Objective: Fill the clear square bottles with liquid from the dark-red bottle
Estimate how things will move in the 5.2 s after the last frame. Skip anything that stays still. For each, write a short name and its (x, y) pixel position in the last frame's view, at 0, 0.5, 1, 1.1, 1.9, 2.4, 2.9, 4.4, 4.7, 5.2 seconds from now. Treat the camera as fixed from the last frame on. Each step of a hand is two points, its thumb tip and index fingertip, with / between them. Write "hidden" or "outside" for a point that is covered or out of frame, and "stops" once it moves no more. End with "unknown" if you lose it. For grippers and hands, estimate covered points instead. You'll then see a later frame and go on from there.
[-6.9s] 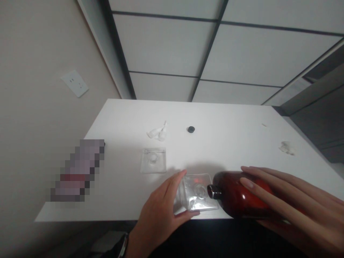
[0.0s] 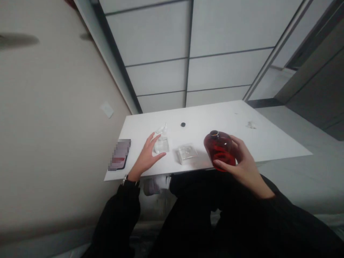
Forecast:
dark-red bottle: (220, 150) (234, 162) (238, 164) (233, 162) (209, 145) (200, 140) (196, 139) (191, 139) (187, 138) (185, 137)
clear square bottle: (161, 145) (169, 155) (170, 155) (172, 153) (176, 154) (177, 154) hidden hidden hidden (177, 152)
left hand: (164, 152)/(159, 135) (167, 161)/(167, 148) (172, 162)/(170, 143) (178, 162)/(175, 141) (185, 162)/(181, 139) stops
right hand: (213, 160)/(222, 136) (217, 166)/(227, 141) (220, 167)/(227, 142) (217, 165)/(224, 141) (214, 155)/(205, 138) (212, 149)/(197, 136) (210, 147)/(193, 135) (206, 141)/(191, 138) (202, 141)/(188, 140) (196, 139)/(188, 139)

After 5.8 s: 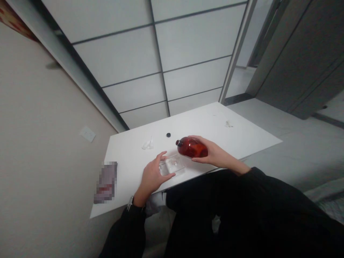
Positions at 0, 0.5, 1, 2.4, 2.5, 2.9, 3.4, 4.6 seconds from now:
dark-red bottle: (192, 148) (181, 143) (174, 139) (171, 140) stops
clear square bottle: (164, 168) (154, 157) (153, 150) (148, 155) stops
clear square bottle: (175, 165) (165, 155) (163, 149) stops
small black bottle cap: (168, 135) (168, 135) hidden (178, 122) (178, 120) (169, 131) (171, 131) (172, 131)
left hand: (172, 173)/(166, 153) (162, 162)/(155, 144) (160, 155)/(154, 138) (157, 155)/(152, 136) (143, 147)/(142, 134) (133, 142)/(134, 137) stops
right hand: (191, 160)/(186, 138) (177, 152)/(177, 137) (173, 148)/(174, 131) (176, 125)/(176, 119) (177, 123)/(178, 119) (169, 132)/(168, 129) stops

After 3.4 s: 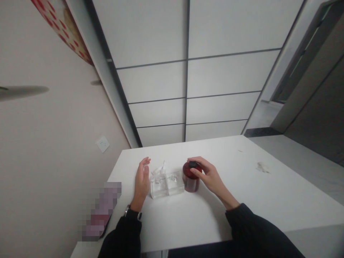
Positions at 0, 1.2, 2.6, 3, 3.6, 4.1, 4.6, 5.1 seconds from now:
white pump dispenser top: (156, 171) (156, 171) (156, 171) (156, 171) (156, 172) (150, 169) (145, 181) (160, 178)
left hand: (146, 165)/(148, 158) (146, 164)/(148, 159) (148, 164)/(150, 159) (149, 165)/(150, 161) (155, 170)/(156, 168) (150, 170)/(149, 167) (138, 185)/(141, 178) (157, 179)/(161, 175)
right hand: (190, 168)/(187, 161) (191, 166)/(188, 163) (192, 166)/(188, 164) (189, 168)/(190, 156) (222, 154)/(230, 169) (228, 153)/(229, 169) stops

